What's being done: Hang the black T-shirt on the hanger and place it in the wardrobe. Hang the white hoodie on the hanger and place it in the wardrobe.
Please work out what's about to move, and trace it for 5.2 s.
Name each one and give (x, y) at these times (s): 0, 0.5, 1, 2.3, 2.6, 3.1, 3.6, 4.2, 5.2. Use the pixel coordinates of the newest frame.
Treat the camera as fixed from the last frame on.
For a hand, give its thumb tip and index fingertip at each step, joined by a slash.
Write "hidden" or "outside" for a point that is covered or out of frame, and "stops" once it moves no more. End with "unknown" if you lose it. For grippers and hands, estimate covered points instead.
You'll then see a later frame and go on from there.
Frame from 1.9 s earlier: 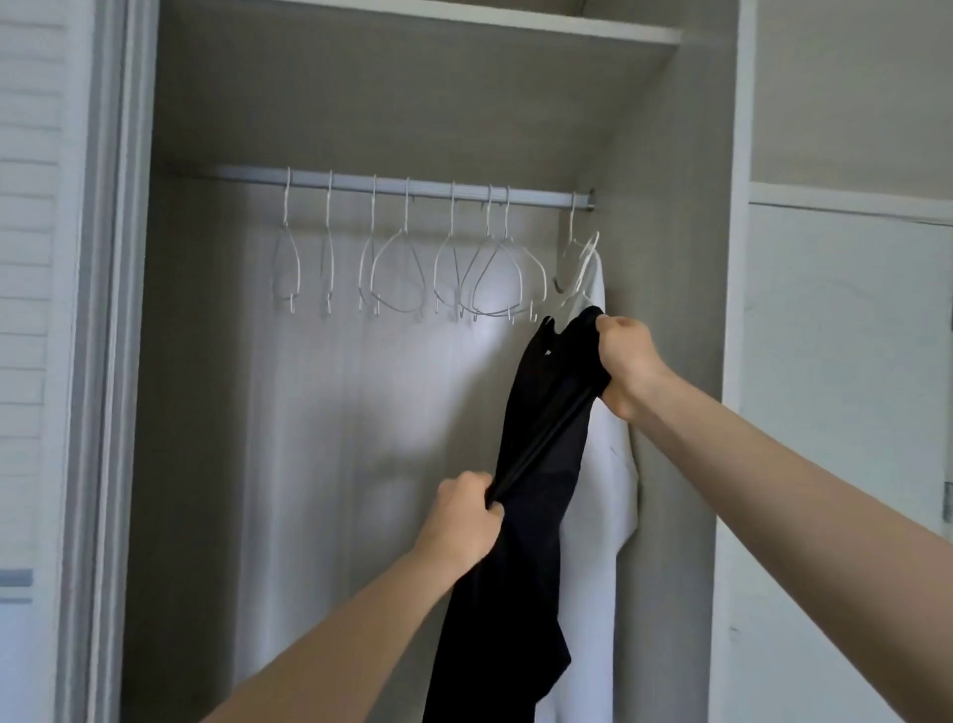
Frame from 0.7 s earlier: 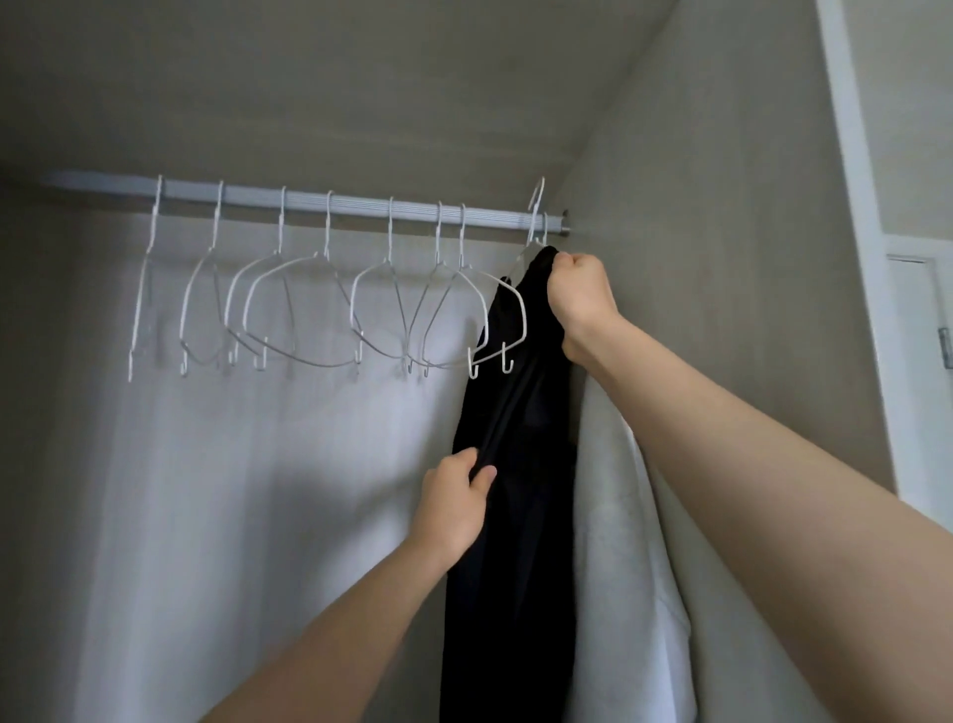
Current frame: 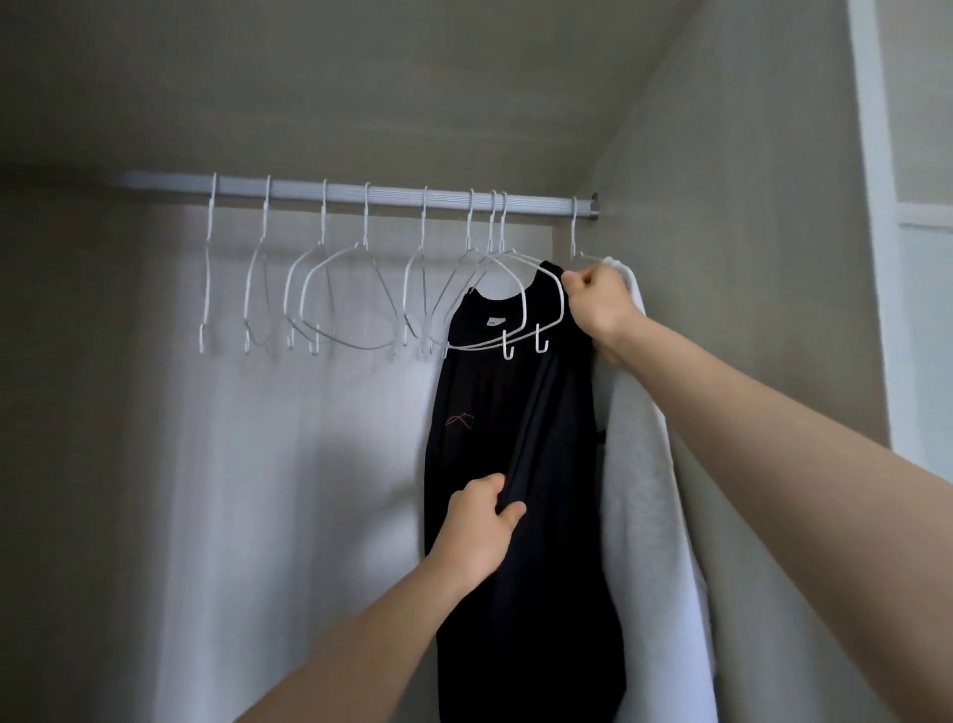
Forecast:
black long-sleeved shirt on a hanger: (521, 499) (511, 607) (549, 664) stops
left hand: (521, 497)/(505, 506) (479, 688)/(498, 672) unknown
right hand: (569, 273)/(568, 294) (559, 522)/(566, 465) outside unknown

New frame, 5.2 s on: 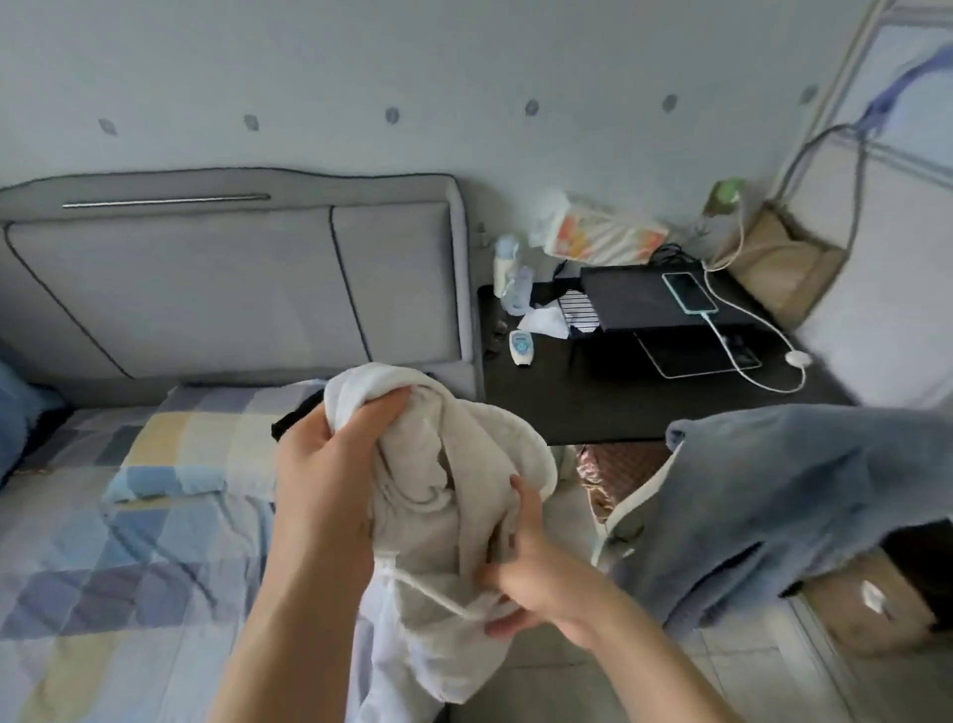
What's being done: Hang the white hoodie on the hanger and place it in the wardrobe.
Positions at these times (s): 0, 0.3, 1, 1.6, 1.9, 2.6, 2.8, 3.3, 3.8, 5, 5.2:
white hoodie with blue letters: (439, 537) (680, 620) outside outside outside outside outside outside outside outside outside
left hand: (402, 390)/(402, 383) (587, 389)/(603, 399) outside outside outside outside outside outside outside outside outside
right hand: (474, 545)/(510, 471) (774, 636)/(746, 558) outside unknown

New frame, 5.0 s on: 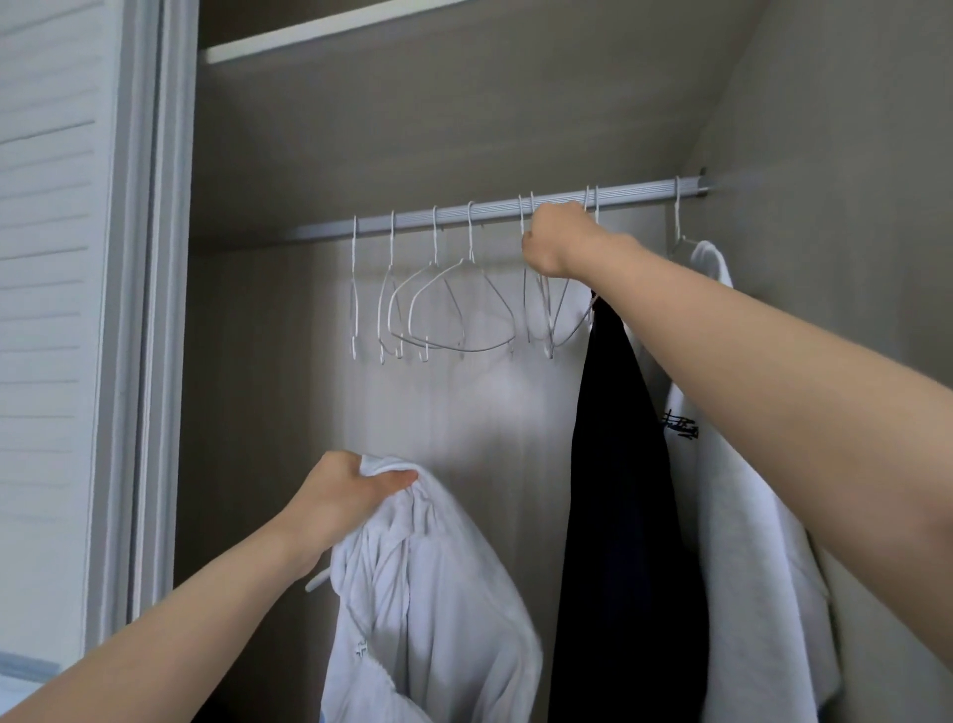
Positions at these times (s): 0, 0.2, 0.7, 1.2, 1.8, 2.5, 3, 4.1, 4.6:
white hoodie with blue letters: (424, 611) (431, 606) (412, 607) (395, 617) (400, 630) (401, 621) (404, 622) (517, 522) (499, 519)
white wire hanger: (542, 294) (506, 308) (506, 308) (506, 308) (506, 308) (506, 308) (506, 308) (506, 308) (487, 310)
left hand: (411, 471)/(403, 491) (411, 475)/(406, 495) (403, 492)/(391, 512) (383, 505)/(380, 521) (389, 515)/(379, 535) (391, 523)/(390, 537) (393, 523)/(393, 538) (500, 361)/(484, 374) (466, 346)/(463, 370)
right hand: (540, 232)/(546, 239) (567, 240)/(567, 235) (568, 289)/(568, 275) (569, 282)/(560, 285) (589, 275)/(573, 276) (596, 304)/(583, 300) (604, 305)/(594, 300) (603, 295)/(594, 287) (594, 288)/(590, 285)

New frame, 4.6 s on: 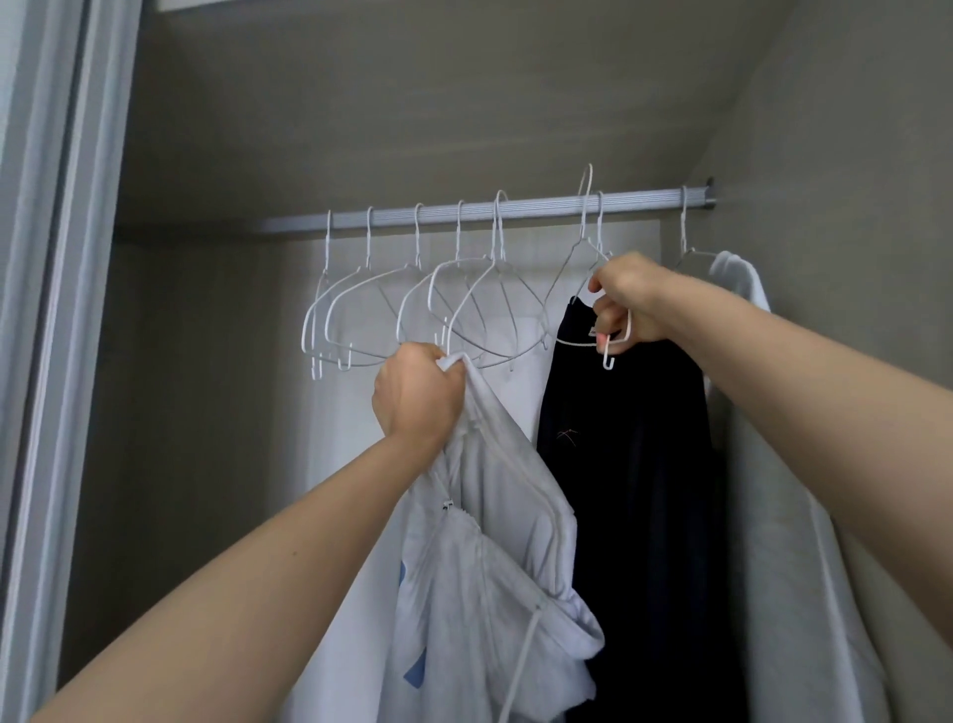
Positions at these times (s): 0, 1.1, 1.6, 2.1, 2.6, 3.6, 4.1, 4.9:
white hoodie with blue letters: (484, 566) (502, 598) (450, 593) (409, 606) (470, 556) outside outside outside
white wire hanger: (585, 291) (596, 324) (596, 352) (607, 362) (609, 355) (742, 516) hidden outside
white wire hanger: (496, 310) (523, 291) (498, 268) (487, 299) (510, 294) (535, 312) stops
left hand: (451, 359)/(448, 387) (455, 375)/(455, 402) (407, 346)/(404, 380) (394, 341)/(393, 363) (442, 313)/(440, 336) (378, 466)/(349, 465) (373, 552)/(358, 518) (420, 616)/(552, 512)
right hand: (599, 299)/(597, 295) (594, 339)/(589, 346) (621, 363)/(613, 369) (622, 378)/(615, 376) (620, 368)/(614, 365) (833, 505)/(837, 576) unknown

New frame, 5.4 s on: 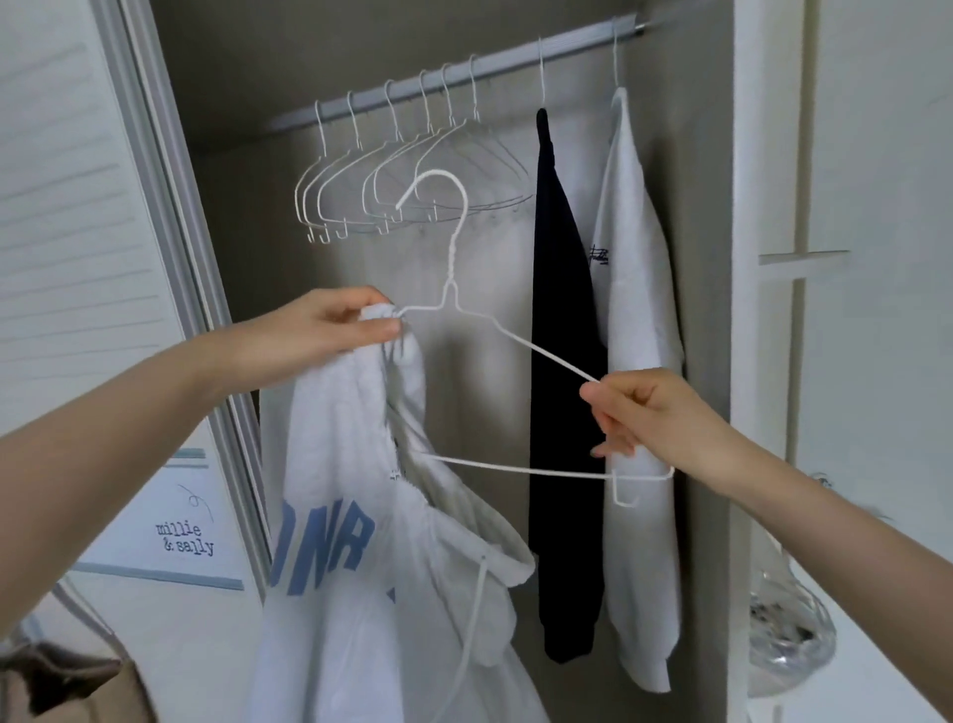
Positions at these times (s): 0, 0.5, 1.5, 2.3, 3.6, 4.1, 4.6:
white hoodie with blue letters: (372, 544) (352, 542) (377, 560) (398, 570) (525, 443) (547, 433) (549, 393)
white wire hanger: (469, 388) (437, 345) (327, 324) (365, 309) (494, 186) (497, 217) (492, 200)
left hand: (404, 336)/(397, 343) (366, 292)/(372, 289) (235, 329)/(248, 352) (304, 324)/(312, 346) (430, 184)/(429, 209) (456, 238)/(460, 255) (483, 262)/(481, 238)
right hand: (582, 383)/(605, 425) (410, 541)/(421, 529) (593, 337)/(554, 343) (479, 315)/(431, 262) (640, 270)/(661, 255) (583, 267)/(569, 269) (530, 211)/(526, 213)

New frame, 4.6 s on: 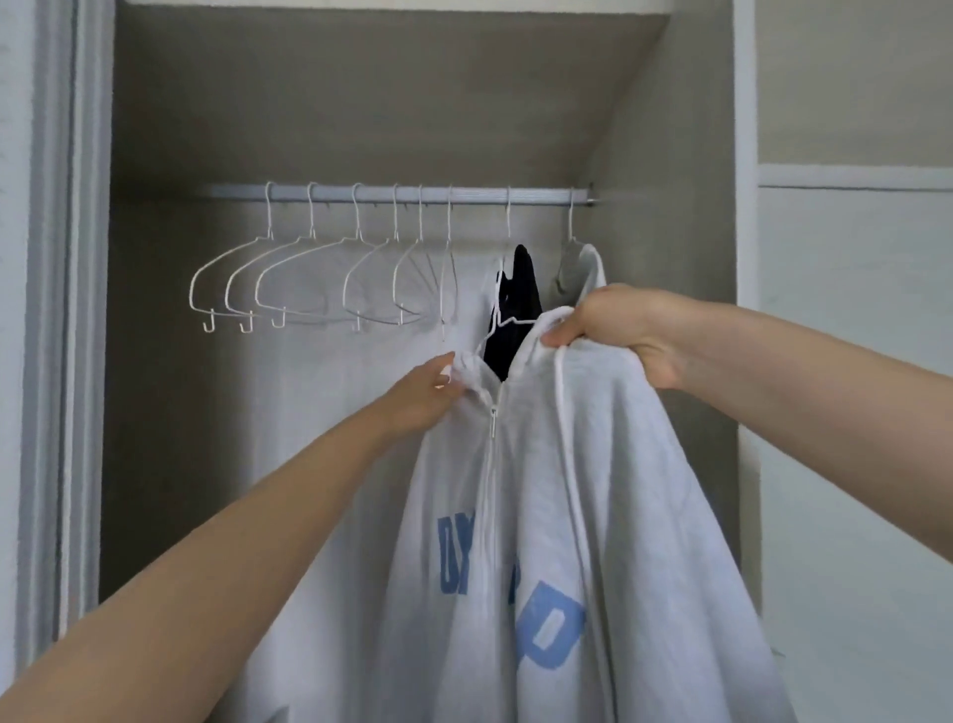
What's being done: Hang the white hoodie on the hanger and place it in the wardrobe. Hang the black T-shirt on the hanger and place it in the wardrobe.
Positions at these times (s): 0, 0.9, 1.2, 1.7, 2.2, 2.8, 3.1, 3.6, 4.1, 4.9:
white hoodie with blue letters: (543, 544) (478, 419) (485, 390) (465, 412) (448, 464) (504, 577) (504, 577) hidden hidden hidden
white wire hanger: (500, 325) (473, 225) (475, 230) (455, 249) (455, 249) hidden hidden hidden hidden hidden
left hand: (463, 381)/(456, 354) (457, 388)/(463, 388) (468, 378)/(473, 374) (464, 426)/(454, 393) (439, 548)/(427, 513) outside unknown
right hand: (546, 345)/(541, 345) (496, 235)/(495, 235) (490, 246)/(491, 245) (476, 315)/(470, 265) (455, 413)/(443, 353) outside unknown

